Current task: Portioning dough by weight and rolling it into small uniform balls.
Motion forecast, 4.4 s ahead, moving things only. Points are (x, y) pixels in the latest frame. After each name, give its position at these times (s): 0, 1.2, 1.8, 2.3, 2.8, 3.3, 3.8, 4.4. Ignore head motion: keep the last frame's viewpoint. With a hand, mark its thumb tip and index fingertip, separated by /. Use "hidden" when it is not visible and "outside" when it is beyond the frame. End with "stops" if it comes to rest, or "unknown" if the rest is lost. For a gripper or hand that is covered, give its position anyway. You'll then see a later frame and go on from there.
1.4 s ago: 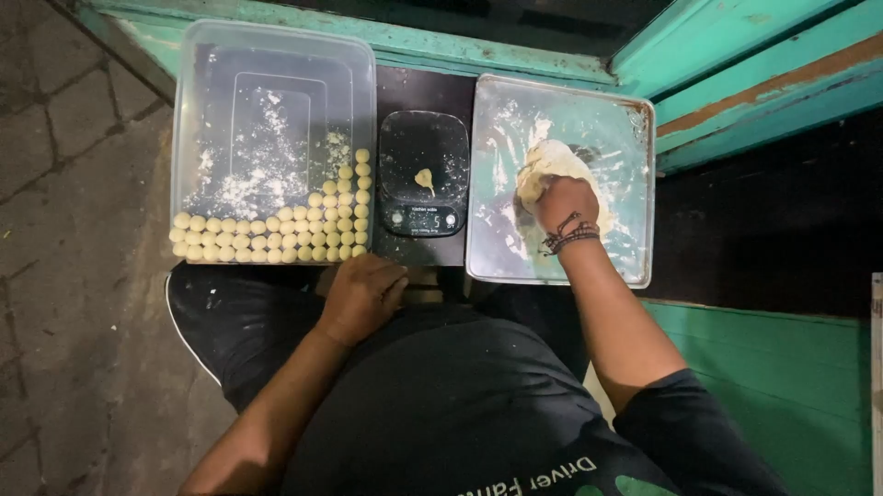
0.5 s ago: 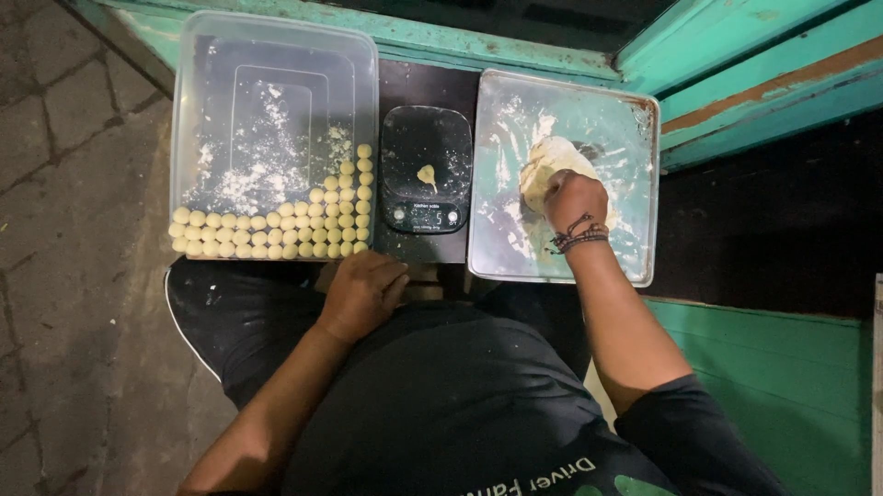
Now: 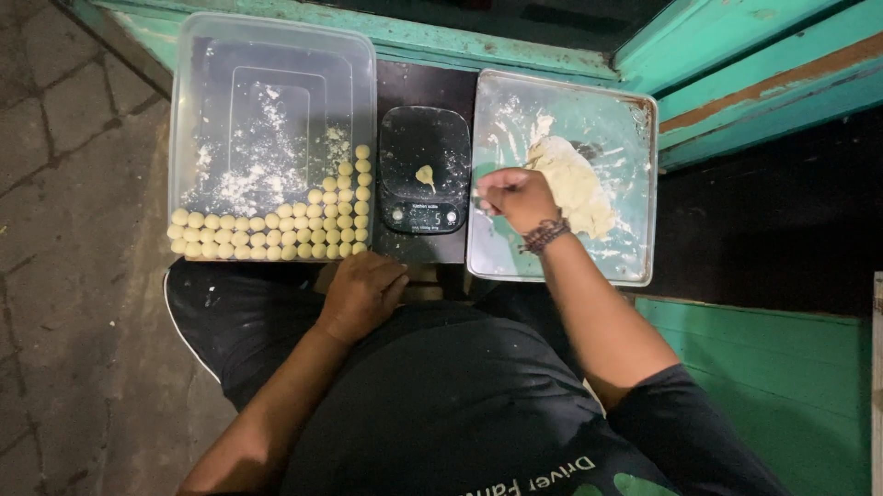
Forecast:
left hand: (404, 278)/(406, 271) (395, 260)/(399, 248) (357, 152)/(413, 145) (548, 260)/(558, 193) (512, 244)/(500, 142) (556, 284)/(566, 212) (561, 314)/(573, 222) (554, 306)/(538, 206)
right hand: (487, 194)/(482, 185) (426, 176)/(428, 169) (398, 223)/(400, 218) (470, 198)/(440, 142) (507, 202)/(448, 136) (579, 170)/(487, 118) (554, 170)/(458, 130) (583, 152)/(475, 122)

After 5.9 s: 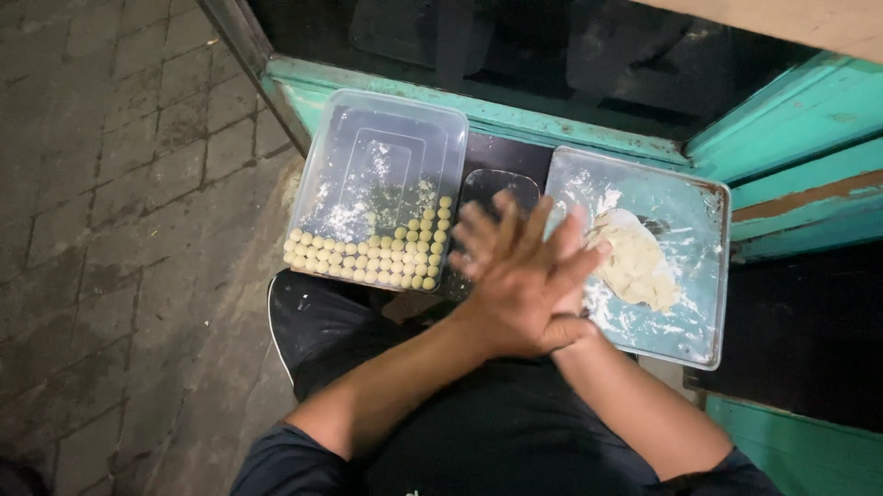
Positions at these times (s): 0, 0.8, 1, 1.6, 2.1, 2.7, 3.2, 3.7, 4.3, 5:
left hand: (602, 333)/(608, 248) (576, 305)/(580, 220) (594, 327)/(599, 234) (572, 280)/(560, 195) (595, 324)/(596, 229) (574, 287)/(570, 204) (590, 333)/(598, 242) (584, 309)/(584, 220) (556, 280)/(542, 195) (560, 278)/(548, 196)
right hand: (611, 214)/(518, 173) (580, 296)/(578, 211) (619, 245)/(591, 165) (576, 220)/(494, 204) (607, 207)/(531, 181) (603, 225)/(527, 199) (604, 211)/(527, 184) (590, 228)/(513, 201) (598, 221)/(518, 194) (579, 222)/(498, 195)

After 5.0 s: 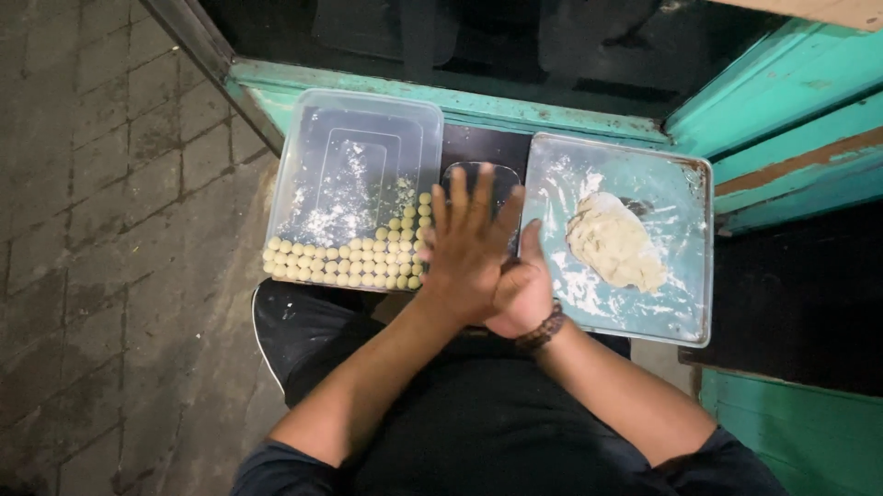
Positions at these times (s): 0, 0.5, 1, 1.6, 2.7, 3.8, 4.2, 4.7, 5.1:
small yellow dough portion: hidden hidden (505, 253) hidden hidden hidden (344, 242) stops
left hand: (543, 274)/(525, 190) (515, 238)/(485, 167) (515, 261)/(509, 242) (372, 237)/(368, 229) (349, 250)/(346, 238) (395, 260)/(391, 245) (447, 299)/(449, 287) (458, 308)/(460, 298) (457, 308)/(459, 298)
right hand: (558, 215)/(473, 194) (501, 262)/(494, 225) (514, 220)/(480, 214) (540, 218)/(502, 216) (626, 253)/(600, 252) (644, 277)/(648, 275) (652, 283)/(660, 278) (641, 278)/(655, 277) (651, 281)/(655, 283)

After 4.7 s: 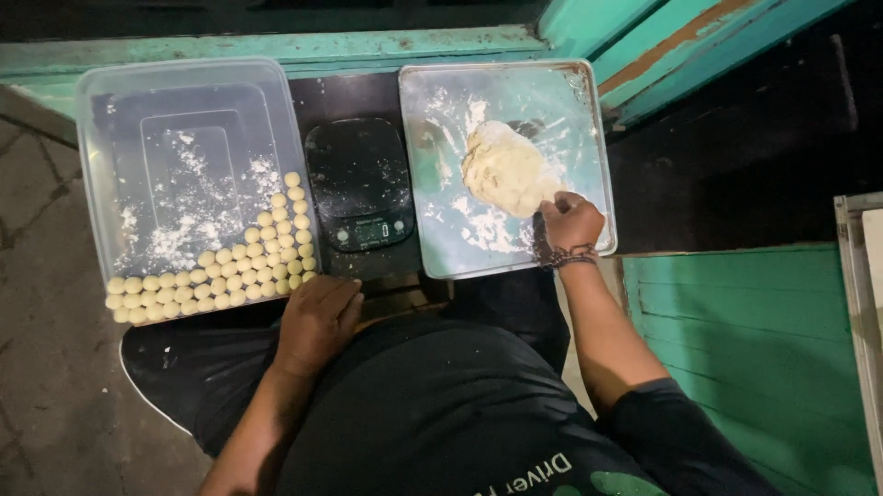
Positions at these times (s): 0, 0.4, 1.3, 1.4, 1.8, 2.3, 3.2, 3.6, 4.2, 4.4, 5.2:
small yellow dough portion: hidden hidden hidden hidden hidden (555, 204) hidden hidden (364, 185) stops
right hand: (546, 202)/(559, 197) (557, 203)/(561, 203) (558, 203)/(559, 195) (562, 206)/(566, 200) (543, 204)/(553, 213) (555, 208)/(553, 206) (373, 188)/(372, 181) (370, 191)/(365, 181) (474, 176)/(465, 172) (461, 187)/(462, 181) (473, 181)/(470, 176)

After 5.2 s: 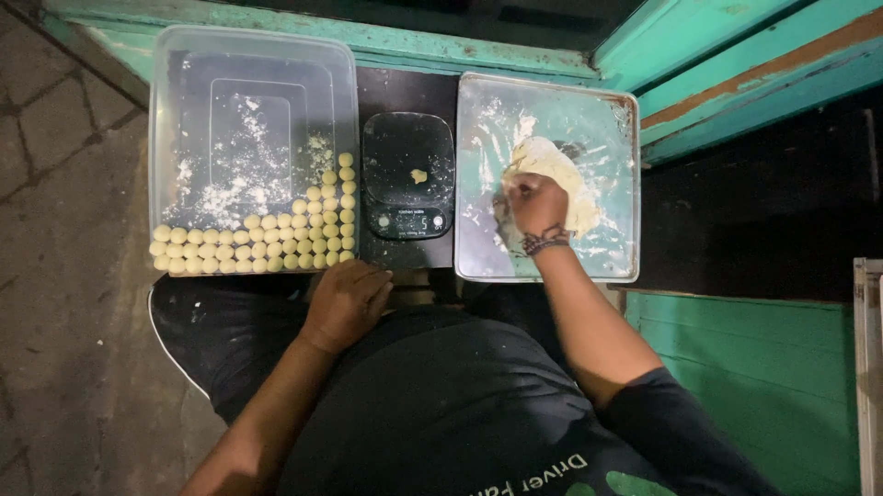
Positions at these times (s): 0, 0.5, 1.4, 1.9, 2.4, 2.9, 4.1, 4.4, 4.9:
right hand: (512, 190)/(511, 185) (561, 216)/(571, 209) (547, 218)/(555, 219) (557, 216)/(568, 215) (452, 183)/(440, 175) (419, 171)/(417, 173) (482, 176)/(479, 172) (473, 180)/(477, 175) (427, 183)/(415, 169)

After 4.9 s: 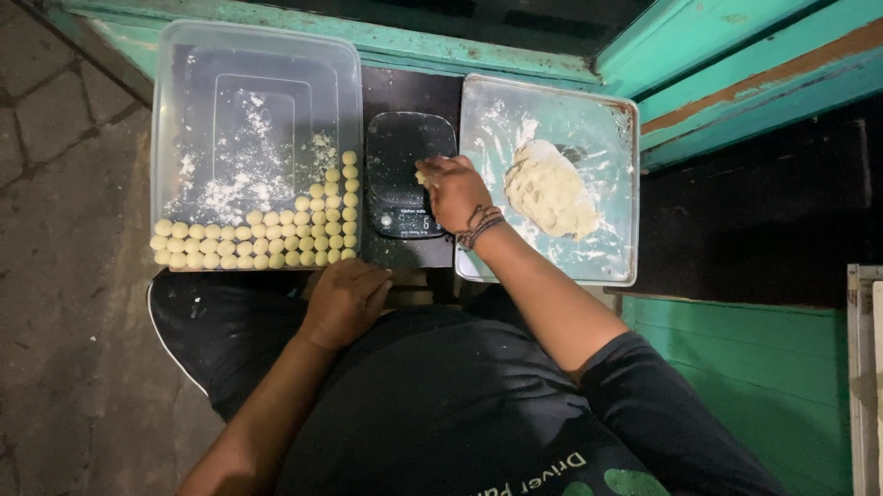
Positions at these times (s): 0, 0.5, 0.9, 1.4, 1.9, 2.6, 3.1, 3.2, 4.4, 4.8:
small yellow dough portion: (422, 178) (420, 182) (425, 178) (366, 206) hidden hidden hidden hidden hidden hidden
left hand: (390, 281)/(391, 275) (390, 280)/(393, 269) (390, 271)/(392, 258) (341, 165)/(386, 139) (394, 186)/(420, 151) (492, 245)/(462, 143) (529, 304)/(524, 191) (541, 320)/(547, 207) (509, 264)/(485, 158) (461, 246)/(411, 177)
right hand: (429, 184)/(417, 169) (417, 188)/(410, 168) (419, 183)/(416, 171) (365, 219)/(369, 215) (444, 182)/(414, 154) (502, 209)/(420, 149) (507, 206)/(422, 161) (510, 204)/(425, 154) (510, 180)/(451, 116) (521, 184)/(427, 147)

